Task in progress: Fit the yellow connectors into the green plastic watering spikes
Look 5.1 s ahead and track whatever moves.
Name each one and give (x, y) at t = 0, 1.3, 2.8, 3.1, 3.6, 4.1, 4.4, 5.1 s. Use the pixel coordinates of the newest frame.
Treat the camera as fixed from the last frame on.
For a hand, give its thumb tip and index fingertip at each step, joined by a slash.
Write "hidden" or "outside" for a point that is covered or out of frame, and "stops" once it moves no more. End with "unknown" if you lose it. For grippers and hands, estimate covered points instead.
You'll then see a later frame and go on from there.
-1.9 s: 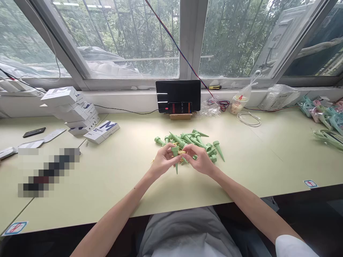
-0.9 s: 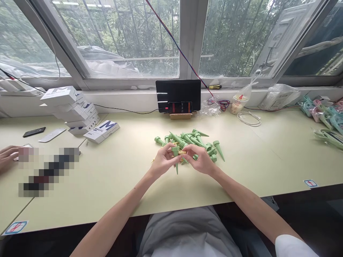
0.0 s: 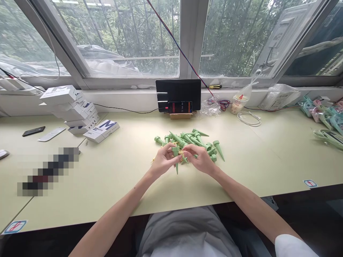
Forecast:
right hand: (184, 153)/(183, 153) (184, 154)/(184, 154) (184, 153)/(184, 153) (183, 154)/(184, 156) (183, 155)/(183, 154) (184, 152)/(187, 161) (183, 154)/(183, 154) (184, 152)/(185, 158)

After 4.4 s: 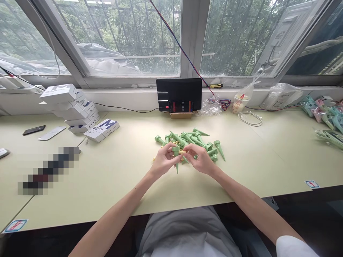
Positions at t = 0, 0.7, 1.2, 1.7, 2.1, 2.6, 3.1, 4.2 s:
right hand: (183, 154)/(184, 154) (185, 151)/(186, 158) (184, 152)/(186, 159) (183, 154)/(184, 156) (185, 153)/(188, 160) (184, 153)/(185, 158) (184, 155)/(188, 160) (184, 153)/(185, 159)

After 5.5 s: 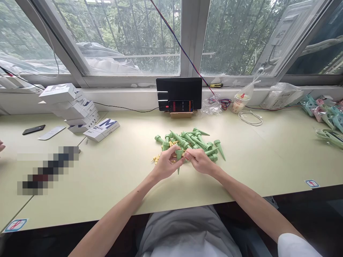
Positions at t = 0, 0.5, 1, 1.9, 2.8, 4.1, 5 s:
green plastic watering spike: (178, 158) (179, 159) (179, 158) (185, 156) (198, 142) (215, 134) (217, 130)
small yellow connector: (183, 155) (183, 155) (183, 154) (185, 148) hidden hidden hidden
left hand: (185, 160)/(181, 156) (184, 159)/(181, 156) (183, 159)/(180, 154) (181, 151)/(182, 152) (179, 148)/(177, 153) (180, 150)/(179, 156) (187, 161)/(182, 168)
right hand: (186, 153)/(192, 161) (185, 153)/(192, 161) (185, 153)/(191, 161) (184, 152)/(183, 147) (192, 146)/(189, 143) (215, 129)/(216, 126) (199, 145)/(198, 144)

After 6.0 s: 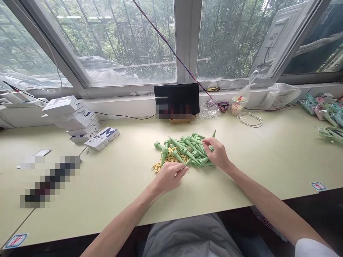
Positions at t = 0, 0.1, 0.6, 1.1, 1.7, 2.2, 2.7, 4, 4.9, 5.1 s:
green plastic watering spike: (177, 156) (177, 156) (178, 155) (179, 158) (171, 159) (170, 159) (170, 160) (172, 160) (177, 161) (178, 164)
left hand: (186, 169)/(182, 176) (187, 168)/(185, 173) (179, 155)/(178, 162) (181, 158)/(181, 158) (172, 151)/(170, 148) (169, 150)/(168, 149) (170, 151)/(169, 150) (172, 151)/(172, 152) (175, 152)/(177, 153) (178, 154)/(178, 155)
right hand: (205, 144)/(202, 144) (205, 144)/(202, 145) (190, 164)/(187, 165) (185, 172)/(182, 173) (182, 162)/(180, 165) (179, 164)/(181, 166) (177, 167)/(176, 169) (184, 160)/(186, 162) stops

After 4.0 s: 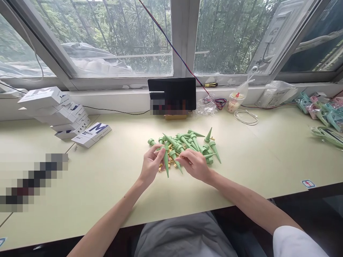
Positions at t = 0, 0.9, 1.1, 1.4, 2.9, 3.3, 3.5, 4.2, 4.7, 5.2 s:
green plastic watering spike: (166, 158) (171, 160) (172, 163) stops
left hand: (165, 149)/(166, 150) (169, 151)/(171, 151) (172, 153)/(172, 153) (171, 152)/(171, 149) (171, 153)/(170, 157) (171, 153)/(171, 155) (171, 153)/(171, 156) (174, 156)/(172, 159) stops

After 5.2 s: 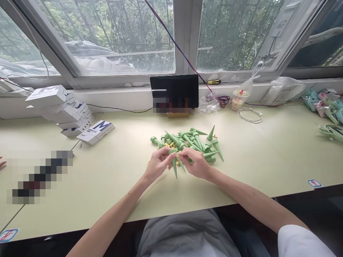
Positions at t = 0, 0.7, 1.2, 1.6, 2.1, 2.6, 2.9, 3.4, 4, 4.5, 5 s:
right hand: (181, 157)/(179, 159) (180, 157)/(179, 160) (181, 153)/(181, 155) (181, 152)/(188, 160) (181, 152)/(186, 162) (181, 154)/(182, 160) (181, 154)/(183, 160) (181, 155)/(188, 163) (180, 155)/(186, 163) (181, 155)/(188, 163) (181, 155)/(189, 163)

